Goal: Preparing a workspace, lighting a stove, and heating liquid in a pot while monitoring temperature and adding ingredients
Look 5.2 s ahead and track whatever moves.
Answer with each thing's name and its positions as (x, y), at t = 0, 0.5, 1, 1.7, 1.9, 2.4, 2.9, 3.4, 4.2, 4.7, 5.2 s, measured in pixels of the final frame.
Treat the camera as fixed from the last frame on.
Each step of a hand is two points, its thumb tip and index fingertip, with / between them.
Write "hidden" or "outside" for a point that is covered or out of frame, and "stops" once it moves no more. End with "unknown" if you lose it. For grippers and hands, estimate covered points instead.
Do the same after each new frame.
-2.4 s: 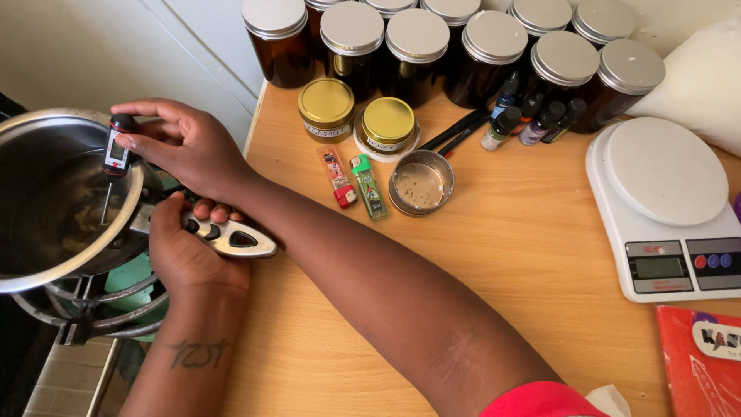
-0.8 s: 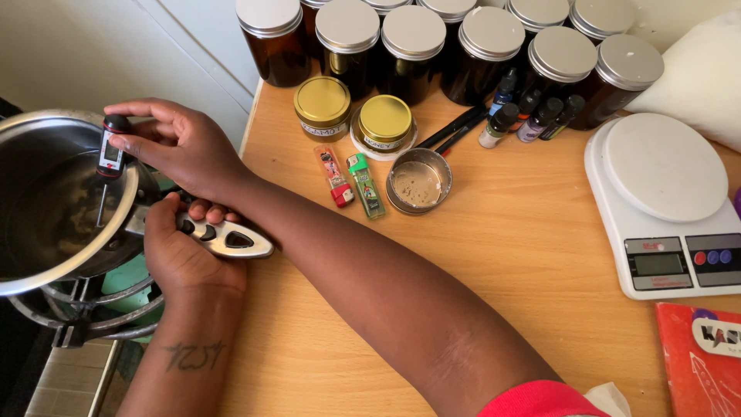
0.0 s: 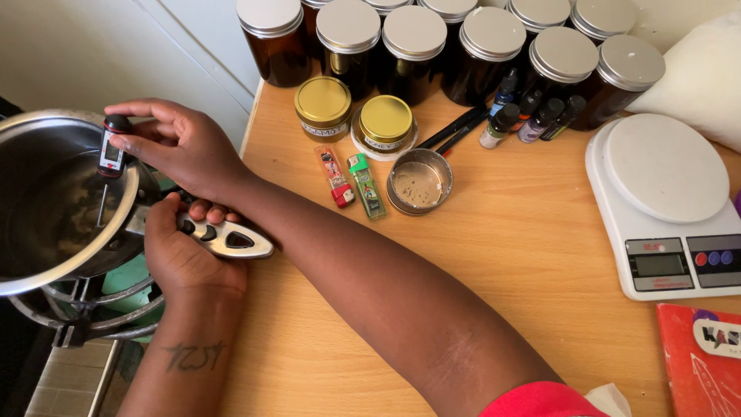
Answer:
digital probe thermometer: (111, 154) (111, 154) (110, 149) (106, 147) (112, 136) (104, 151) (104, 154) (106, 144) (112, 146) (111, 152) (111, 152)
right hand: (115, 140)/(104, 110) (112, 139)/(103, 110) (115, 139)/(104, 105) (113, 141)/(104, 106) (116, 131)/(109, 95) (109, 145)/(98, 107) (108, 151)/(97, 113) (113, 143)/(101, 105) (118, 136)/(102, 96) (114, 136)/(95, 101) (114, 136)/(99, 102)

